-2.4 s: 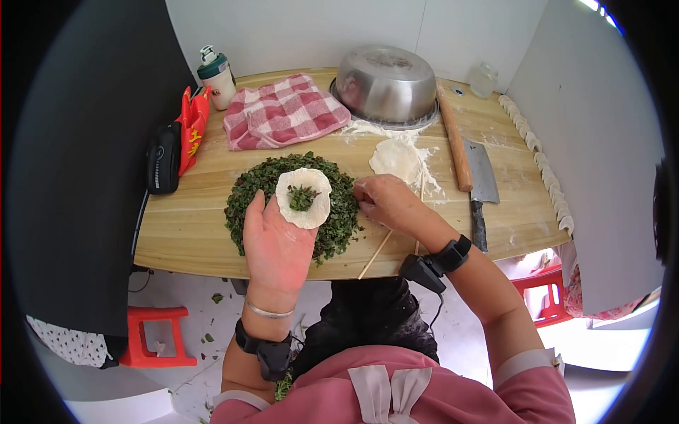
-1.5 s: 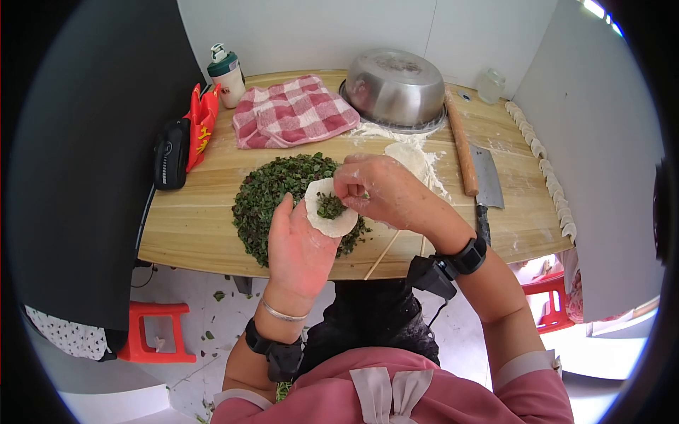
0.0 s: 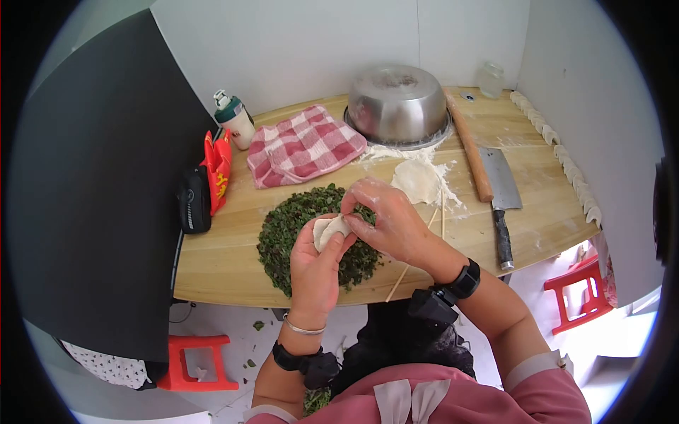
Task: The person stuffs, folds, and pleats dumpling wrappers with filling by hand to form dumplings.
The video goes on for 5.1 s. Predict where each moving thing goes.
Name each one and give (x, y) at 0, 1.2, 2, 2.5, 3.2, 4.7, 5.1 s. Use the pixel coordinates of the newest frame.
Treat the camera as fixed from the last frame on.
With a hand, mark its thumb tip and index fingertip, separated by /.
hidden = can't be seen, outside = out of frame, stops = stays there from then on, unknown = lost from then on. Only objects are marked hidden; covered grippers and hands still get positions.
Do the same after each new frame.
filled dumpling wrapper: (331, 232) (334, 205) (339, 210) (338, 211) (341, 219) (346, 222) (348, 223)
left hand: (340, 235)/(335, 212) (329, 205)/(333, 196) (337, 214)/(341, 203) (339, 214)/(343, 203) (345, 223)/(349, 213) (348, 227)/(350, 213) (352, 231)/(351, 215)
right hand: (351, 220)/(355, 211) (353, 222)/(366, 212) (356, 226)/(370, 216) (357, 218)/(366, 209) (356, 229)/(366, 217) (353, 231)/(367, 220) (356, 232)/(360, 210)

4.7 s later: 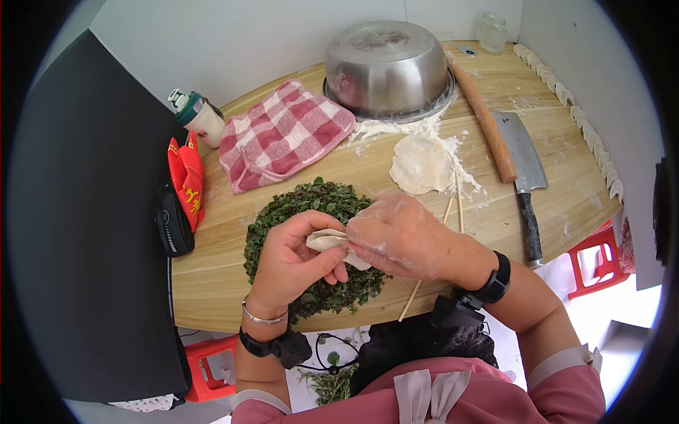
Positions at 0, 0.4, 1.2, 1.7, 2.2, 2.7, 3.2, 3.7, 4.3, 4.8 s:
filled dumpling wrapper: (337, 246) (340, 247) (345, 249) (345, 254) (347, 259) (354, 269) (353, 277) (354, 282) (350, 274) (344, 261)
left hand: (342, 251)/(342, 231) (347, 255)/(344, 233) (347, 254)/(354, 235) (346, 253)/(351, 233) (354, 262)/(357, 241) (357, 275)/(361, 258) (361, 275)/(361, 264) (360, 276)/(361, 267) (354, 265)/(356, 261) (339, 247)/(343, 233)
right hand: (349, 257)/(365, 242) (352, 260)/(354, 231) (348, 260)/(377, 240) (354, 250)/(356, 235) (351, 262)/(367, 247) (353, 285)/(380, 259) (357, 264)/(370, 254) (355, 255)/(372, 252) (353, 247)/(369, 247) (356, 238)/(366, 239)

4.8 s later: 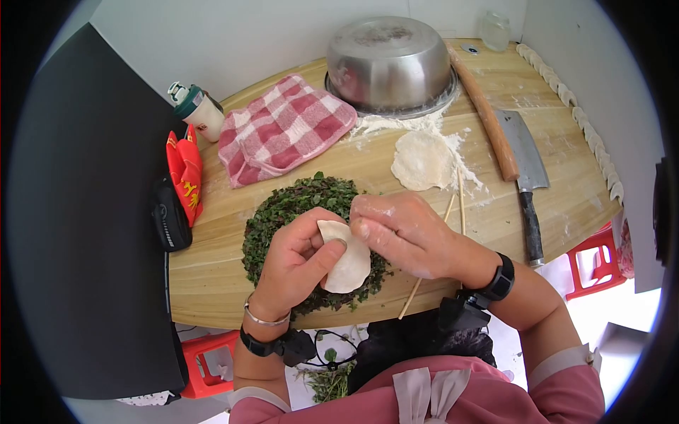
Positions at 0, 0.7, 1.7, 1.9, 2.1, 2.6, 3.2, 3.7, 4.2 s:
filled dumpling wrapper: (345, 258) (343, 250) (342, 246) (346, 251) (339, 242) (331, 239) (325, 233) (320, 229) (325, 217)
left hand: (340, 242)/(344, 229) (342, 250)/(345, 238) (344, 248)/(346, 238) (348, 255)/(353, 245) (342, 247)/(348, 236) (340, 243)/(351, 239) (333, 235)/(343, 230) (328, 228)/(340, 223) (332, 227)/(331, 199)
right hand: (358, 234)/(368, 235) (353, 237)/(363, 236) (355, 235)/(365, 230) (355, 240)/(365, 236) (357, 234)/(368, 230) (357, 232)/(369, 231) (355, 233)/(366, 228) (354, 228)/(365, 231) (361, 222)/(368, 220)

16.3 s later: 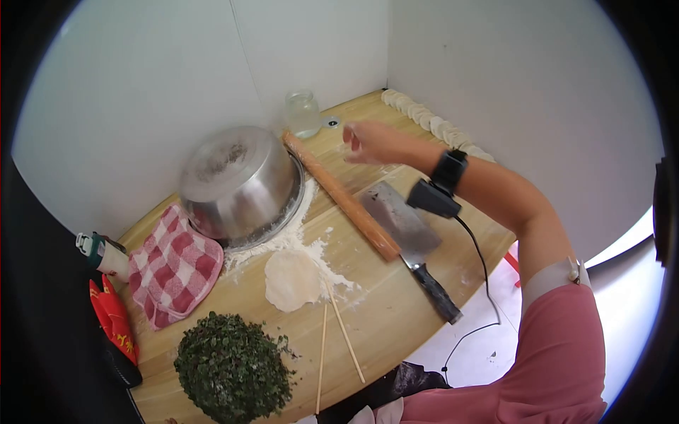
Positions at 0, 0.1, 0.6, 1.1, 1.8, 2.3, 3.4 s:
cleaver with black handle: (403, 231) (403, 231) (412, 244) (404, 251) (399, 235) (394, 229) (394, 229)

